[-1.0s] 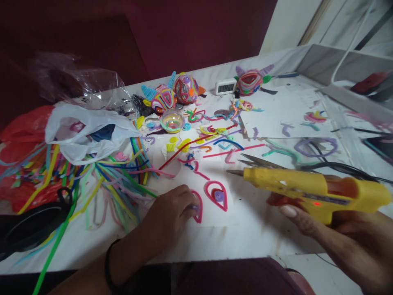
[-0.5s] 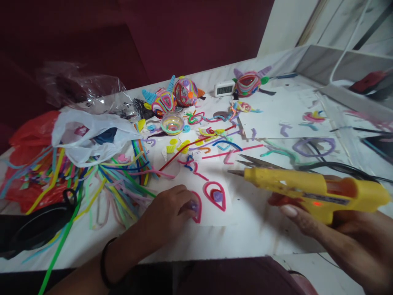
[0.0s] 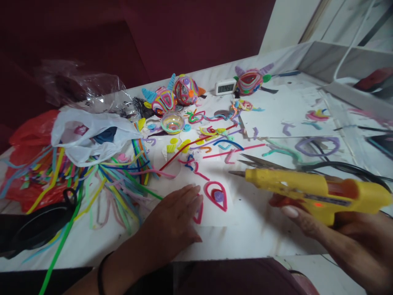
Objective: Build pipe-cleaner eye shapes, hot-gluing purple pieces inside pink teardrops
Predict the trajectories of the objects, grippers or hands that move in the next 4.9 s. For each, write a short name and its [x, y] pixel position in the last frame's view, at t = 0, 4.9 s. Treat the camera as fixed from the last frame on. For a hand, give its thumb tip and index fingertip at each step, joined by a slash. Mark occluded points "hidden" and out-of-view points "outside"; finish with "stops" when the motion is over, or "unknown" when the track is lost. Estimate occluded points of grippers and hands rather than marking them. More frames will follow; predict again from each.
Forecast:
yellow hot glue gun: [314, 192] [266, 157]
left hand: [204, 237]/[202, 201] [177, 157]/[182, 158]
right hand: [278, 211]/[271, 199] [275, 168]/[280, 156]

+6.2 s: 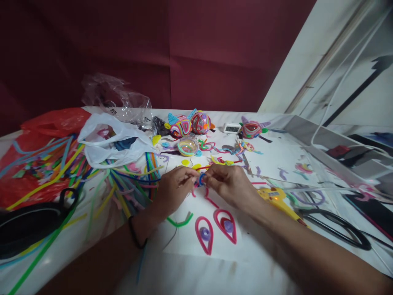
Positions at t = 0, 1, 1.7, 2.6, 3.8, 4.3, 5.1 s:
longer blue pipe cleaner: [238, 172] [238, 172] [238, 172] [233, 166] [227, 152] [228, 159] [235, 187]
short blue pipe cleaner: [201, 176] [208, 165] [214, 199] hidden hidden hidden [179, 174]
left hand: [193, 179]/[197, 177] [184, 169]/[189, 169] [207, 197]/[216, 197] unknown
right hand: [206, 179]/[207, 185] [211, 163]/[214, 169] [220, 200]/[226, 209] [233, 170]/[234, 167] [241, 153]/[236, 160] [242, 164]/[239, 168] [251, 193]/[246, 198]

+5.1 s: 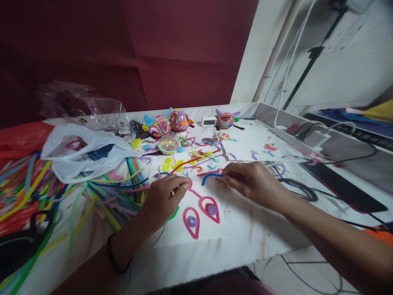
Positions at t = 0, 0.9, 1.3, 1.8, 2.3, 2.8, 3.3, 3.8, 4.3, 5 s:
longer blue pipe cleaner: [211, 175] [215, 192] [214, 190] [216, 189] [217, 188] [216, 188] [215, 189] [215, 189] [215, 189] [215, 195]
left hand: [187, 184]/[191, 186] [201, 199]/[207, 197] [203, 200]/[207, 201] [207, 200]/[211, 201] [207, 198]/[210, 200] [203, 199]/[207, 203] [203, 199]/[206, 205] [204, 201]/[206, 206] [206, 203]/[207, 206] [207, 205]/[207, 209]
right hand: [224, 178]/[222, 182] [225, 196]/[220, 198] [225, 195]/[221, 198] [226, 197]/[222, 198] [226, 197]/[224, 200] [225, 197]/[224, 201] [224, 195]/[222, 200] [224, 195]/[222, 199] [224, 196]/[223, 203] [224, 202]/[221, 206]

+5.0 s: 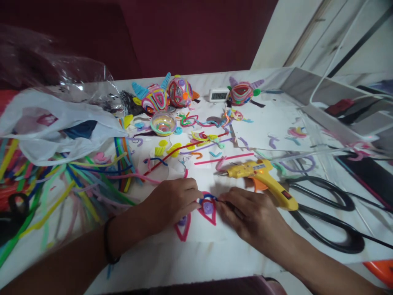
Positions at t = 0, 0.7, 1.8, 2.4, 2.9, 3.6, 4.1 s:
left hand: [200, 202]/[201, 205] [200, 202]/[200, 205] [199, 202]/[202, 203] [200, 201]/[203, 204] [200, 202]/[203, 203] [201, 203]/[205, 203] [198, 192]/[205, 196]
right hand: [221, 202]/[217, 205] [218, 207]/[219, 215] [217, 210]/[213, 213] [217, 209]/[214, 216] [217, 207]/[216, 217] [219, 204]/[217, 211] [221, 196]/[219, 202]

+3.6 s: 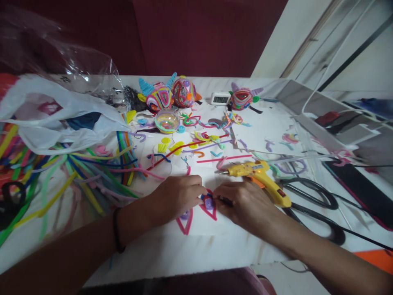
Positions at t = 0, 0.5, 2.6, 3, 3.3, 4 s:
yellow hot glue gun: [257, 173] [257, 173] [257, 173] [257, 173] [255, 167] [258, 129]
longer blue pipe cleaner: [208, 196] [210, 189] [203, 148] [203, 156] [203, 157] [205, 162]
left hand: [202, 199]/[205, 199] [201, 187]/[208, 192] [194, 150]/[189, 158] [193, 157]/[189, 165] [192, 157]/[190, 160] [193, 161]/[193, 163]
right hand: [219, 200]/[217, 207] [223, 192]/[220, 197] [347, 181]/[335, 188] [286, 205]/[277, 191] [271, 189]/[265, 179] [258, 137]/[260, 130]

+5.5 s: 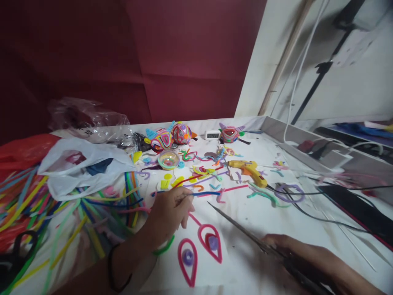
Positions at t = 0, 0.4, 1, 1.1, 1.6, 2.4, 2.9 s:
large black-handled scissors: hidden [249, 243] [222, 233] [222, 232] [221, 231] stops

